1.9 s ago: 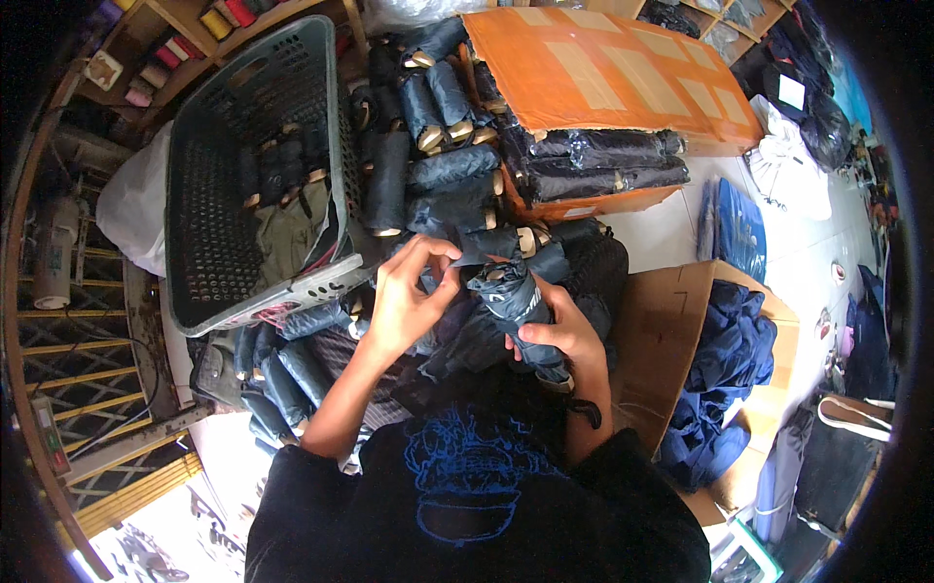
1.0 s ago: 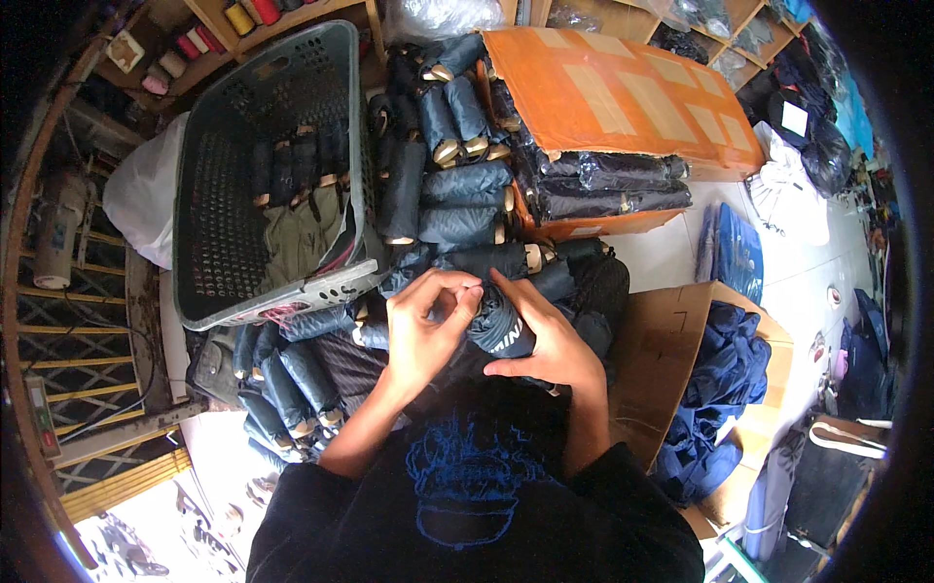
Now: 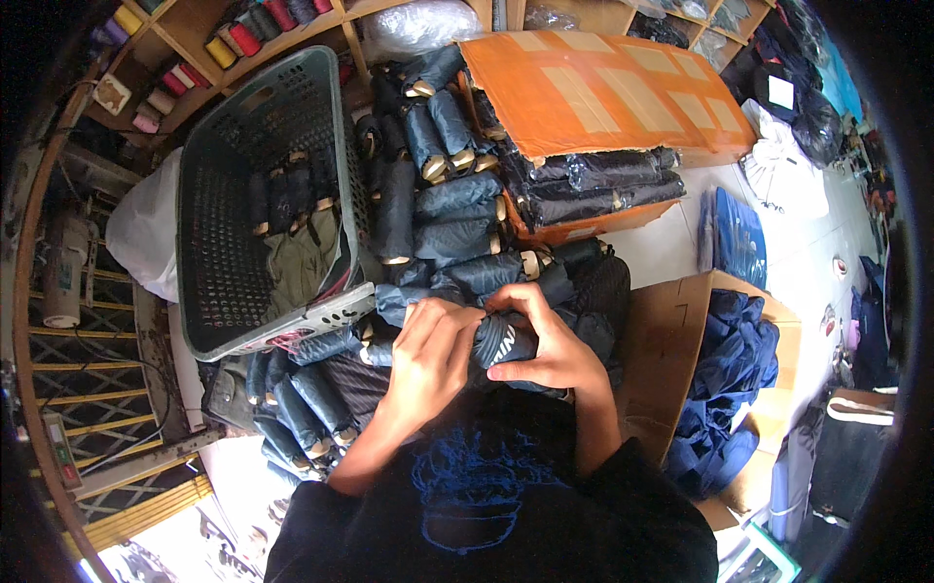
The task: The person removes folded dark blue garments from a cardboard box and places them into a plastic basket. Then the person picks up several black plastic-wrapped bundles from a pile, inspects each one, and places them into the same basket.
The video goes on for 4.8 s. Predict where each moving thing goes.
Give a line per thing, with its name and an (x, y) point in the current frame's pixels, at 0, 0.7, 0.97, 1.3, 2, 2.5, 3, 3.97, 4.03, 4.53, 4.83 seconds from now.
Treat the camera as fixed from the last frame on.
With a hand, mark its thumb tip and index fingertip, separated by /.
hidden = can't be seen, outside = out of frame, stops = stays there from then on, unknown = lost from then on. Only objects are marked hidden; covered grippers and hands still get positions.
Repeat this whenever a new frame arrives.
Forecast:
folded dark blue umbrella with white lettering: (506, 343) (487, 332) (499, 339) (495, 349) (494, 343) (481, 339) (483, 346) (464, 317) (460, 313) (467, 310) (474, 311)
slate blue umbrella sleeve: (420, 302) (436, 284) (449, 275) (443, 282) (427, 256) (411, 240) (418, 251) (420, 242) (410, 238) (432, 225) (440, 234)
left hand: (468, 324)/(474, 314) (444, 308)/(458, 301) (449, 311)/(458, 304) (446, 317)/(450, 307) (395, 278)/(429, 261) (462, 268)/(461, 249) (483, 305)/(482, 274) (473, 288)/(485, 281) (460, 280)/(479, 278) (482, 301)/(489, 256) (462, 308)/(496, 267)
right hand: (488, 373)/(496, 305) (468, 348)/(488, 298) (471, 334)/(494, 301) (467, 320)/(485, 300) (497, 305)/(484, 283) (499, 297)/(467, 308) (490, 302)/(466, 293) (467, 315)/(473, 305) (461, 317)/(469, 303) (468, 316)/(463, 322) (476, 325)/(474, 312)

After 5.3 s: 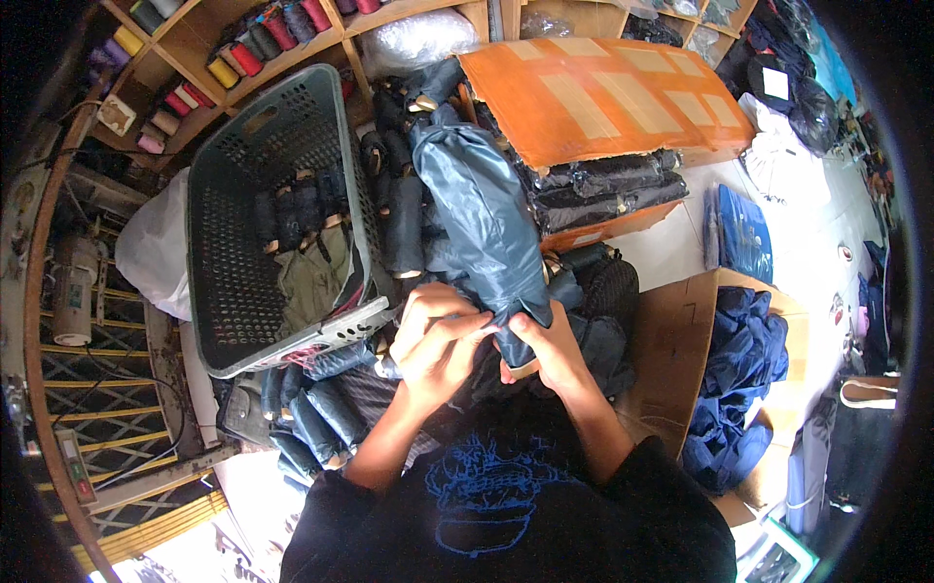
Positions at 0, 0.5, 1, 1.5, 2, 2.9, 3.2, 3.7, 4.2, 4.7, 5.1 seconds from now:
folded dark blue umbrella with white lettering: (511, 299) (492, 298) (475, 279) (352, 355) (361, 419) (386, 414) stops
slate blue umbrella sleeve: (485, 226) (453, 233) (465, 253) (339, 351) (363, 414) (389, 411) stops
folded dark blue umbrella with wrist strap: hidden hidden hidden hidden hidden hidden hidden (236, 241) (308, 203) (293, 198) (413, 180)
slate blue umbrella sleeve: hidden hidden hidden hidden (506, 374) (526, 360) (496, 302) (394, 249) (410, 164) (408, 202) (407, 198)
navy blue fabric sleeve: hidden hidden hidden hidden (487, 350) (745, 360) (720, 361) hidden hidden hidden hidden
left hand: (497, 325)/(481, 318) (463, 324)/(430, 251) (515, 324)/(504, 308) (418, 369)/(397, 337) (364, 445)/(342, 424) (501, 359)/(501, 346) (493, 333)/(481, 318) (376, 294)/(343, 206) (328, 183)/(307, 185) (291, 180)/(294, 189) (227, 169)/(223, 107)
right hand: (506, 317)/(496, 318) (489, 326)/(486, 324) (490, 312)/(486, 304) (419, 379)/(430, 360) (528, 337)/(526, 321) (763, 366)/(794, 378) (540, 295)/(533, 282) (389, 218)/(387, 212) (435, 184)/(433, 173) (468, 208)/(467, 193) (519, 160)/(432, 170)

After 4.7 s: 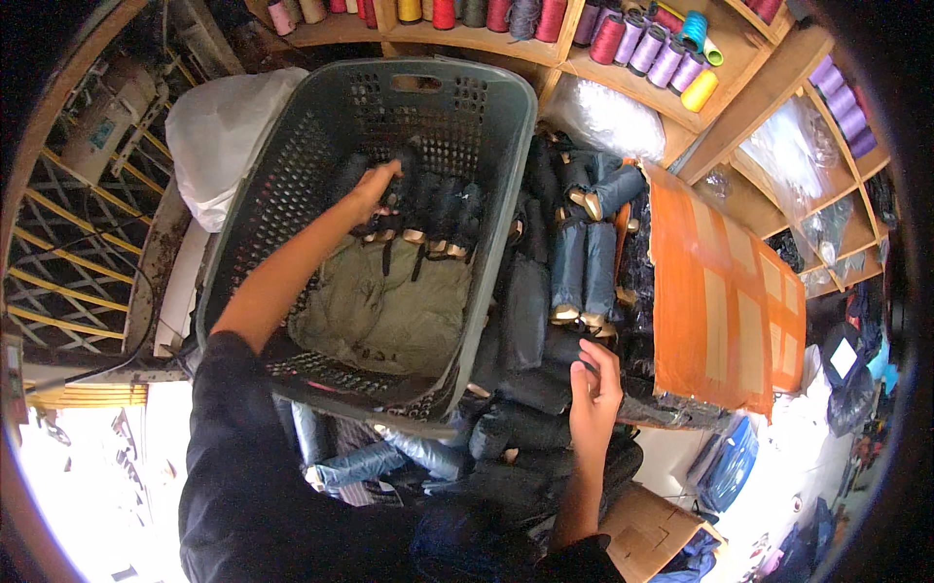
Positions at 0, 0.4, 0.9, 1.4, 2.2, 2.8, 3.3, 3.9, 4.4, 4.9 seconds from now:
folded dark blue umbrella with wrist strap: (394, 187) (578, 353) (579, 475) (565, 478) (562, 516) (542, 520) (553, 530) (536, 505) (556, 505) (568, 505)
slate blue umbrella sleeve: (524, 310) (526, 306) (528, 301) (570, 383) (532, 439) (517, 463) (537, 451) (530, 421) (560, 415) (584, 422)
left hand: (406, 171)/(400, 176) (434, 287)/(478, 116) (515, 354)/(526, 337) (534, 409)/(534, 402) (529, 464)/(536, 457) (494, 483)/(503, 481) (510, 490)/(517, 495) (505, 464)/(519, 465) (529, 455)/(522, 445) (543, 479)/(543, 477)
right hand: (577, 364)/(583, 345) (659, 374)/(583, 323) (616, 457)/(564, 441) (591, 470)/(540, 456) (548, 520)/(563, 471) (526, 518)/(547, 473) (538, 523)/(568, 482) (528, 499)/(542, 450) (559, 500)/(564, 450) (569, 513)/(572, 461)

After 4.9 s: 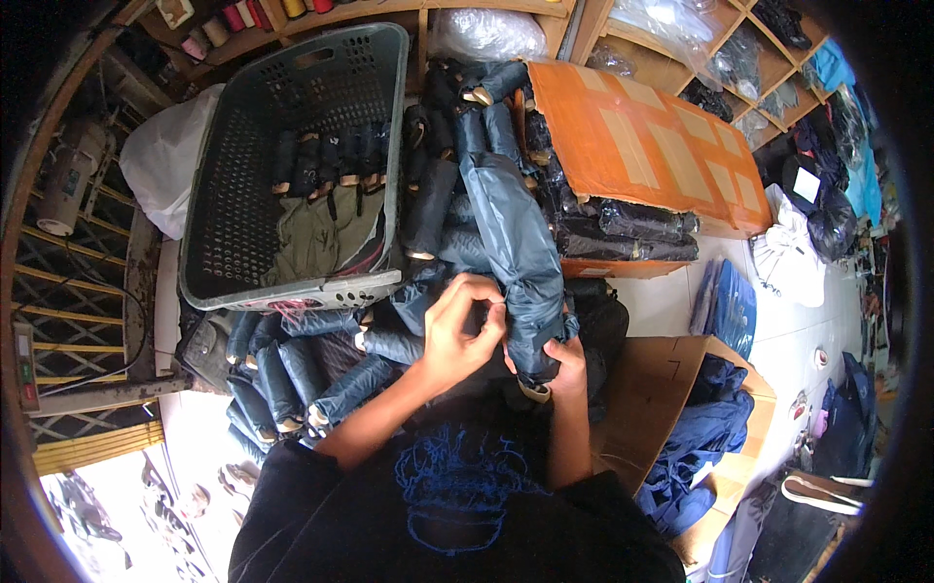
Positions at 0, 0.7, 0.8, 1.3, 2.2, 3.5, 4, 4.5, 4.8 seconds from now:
folded dark blue umbrella with wrist strap: (533, 321) (535, 318) (532, 315) (507, 337) (474, 335) (511, 306) (518, 297) (520, 294) (525, 292)
slate blue umbrella sleeve: (511, 233) (492, 235) (496, 238) (463, 242) (444, 247) (490, 222) (515, 221) (521, 215) (523, 218)
left hand: (500, 304)/(495, 297) (513, 308)/(511, 309) (500, 303)/(494, 295) (520, 320)/(516, 292) (492, 319)/(495, 292) (515, 303)/(480, 238) (501, 301)/(511, 289) (505, 297)/(515, 289) (506, 320)/(505, 307)
right hand: (547, 344)/(532, 296) (536, 348)/(534, 298) (529, 346)/(532, 293) (503, 354)/(518, 305) (497, 341)/(457, 338) (502, 318)/(512, 288) (515, 307)/(515, 293) (522, 301)/(519, 293) (517, 305)/(528, 293)

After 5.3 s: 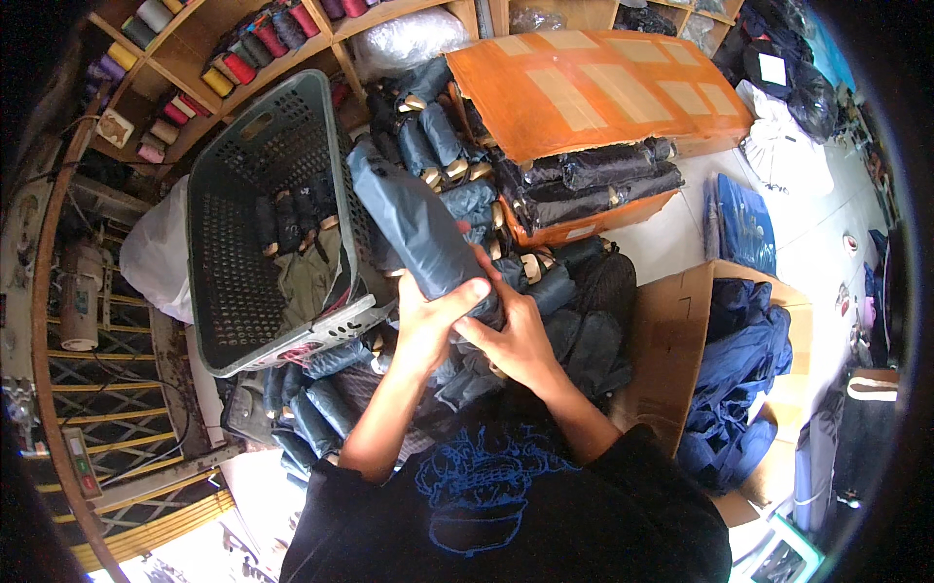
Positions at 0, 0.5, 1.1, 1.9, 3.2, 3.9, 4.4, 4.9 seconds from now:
folded dark blue umbrella with wrist strap: (452, 280) (429, 282) (424, 289) (403, 287) (301, 404) (313, 420) stops
slate blue umbrella sleeve: (413, 226) (386, 243) (392, 256) (388, 279) (300, 401) (312, 417) stops
slate blue umbrella sleeve: hidden hidden hidden hidden (496, 372) (438, 373) (421, 369) (427, 350)
left hand: (484, 281)/(465, 233) (439, 285)/(439, 237) (447, 303)/(456, 261) (428, 310)/(421, 245) (313, 410)/(282, 404) (387, 400)/(380, 388) (380, 409)/(376, 392) (380, 412)/(376, 399)
right hand: (452, 321)/(471, 258) (454, 333)/(462, 307) (458, 323)/(461, 292) (451, 333)/(471, 286) (509, 349)/(503, 332) (495, 306)/(490, 285) (456, 289)/(454, 286) (443, 299)/(437, 306)

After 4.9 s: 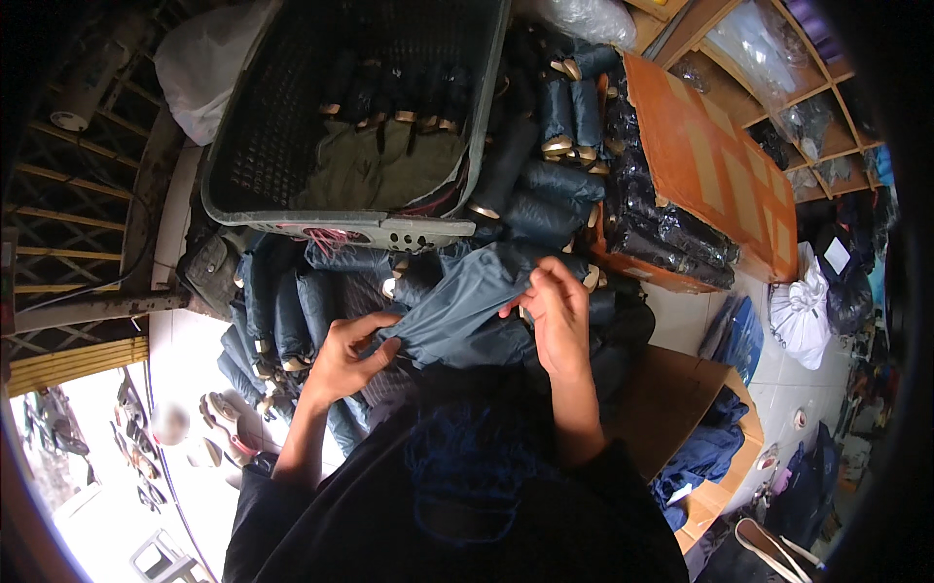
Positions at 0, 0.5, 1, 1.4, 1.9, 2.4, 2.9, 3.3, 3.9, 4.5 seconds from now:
slate blue umbrella sleeve: (464, 302) (587, 204) (542, 185) (545, 196) (545, 196) (515, 209) (528, 213) (523, 224) (523, 229) (515, 239)
folded dark blue umbrella with white logo: hidden (338, 82) (357, 96) (359, 94) (620, 126) (597, 323) (549, 336) (558, 326) (571, 329) (558, 326)
left hand: (391, 345)/(391, 328) (529, 248)/(519, 221) (372, 120)/(351, 108) (372, 102)/(349, 108) (509, 142)/(554, 96) (495, 270)/(517, 243) (523, 267)/(529, 261) (525, 278)/(530, 270) (543, 283)/(550, 277) (522, 298)/(545, 284)
right hand: (540, 269)/(526, 271) (580, 238)/(586, 228) (540, 209)/(558, 177) (566, 223)/(585, 193) (659, 226)/(610, 206) (612, 297)/(579, 295) (542, 322)/(542, 283) (550, 311)/(573, 267) (540, 323)/(570, 280) (531, 320)/(562, 274)

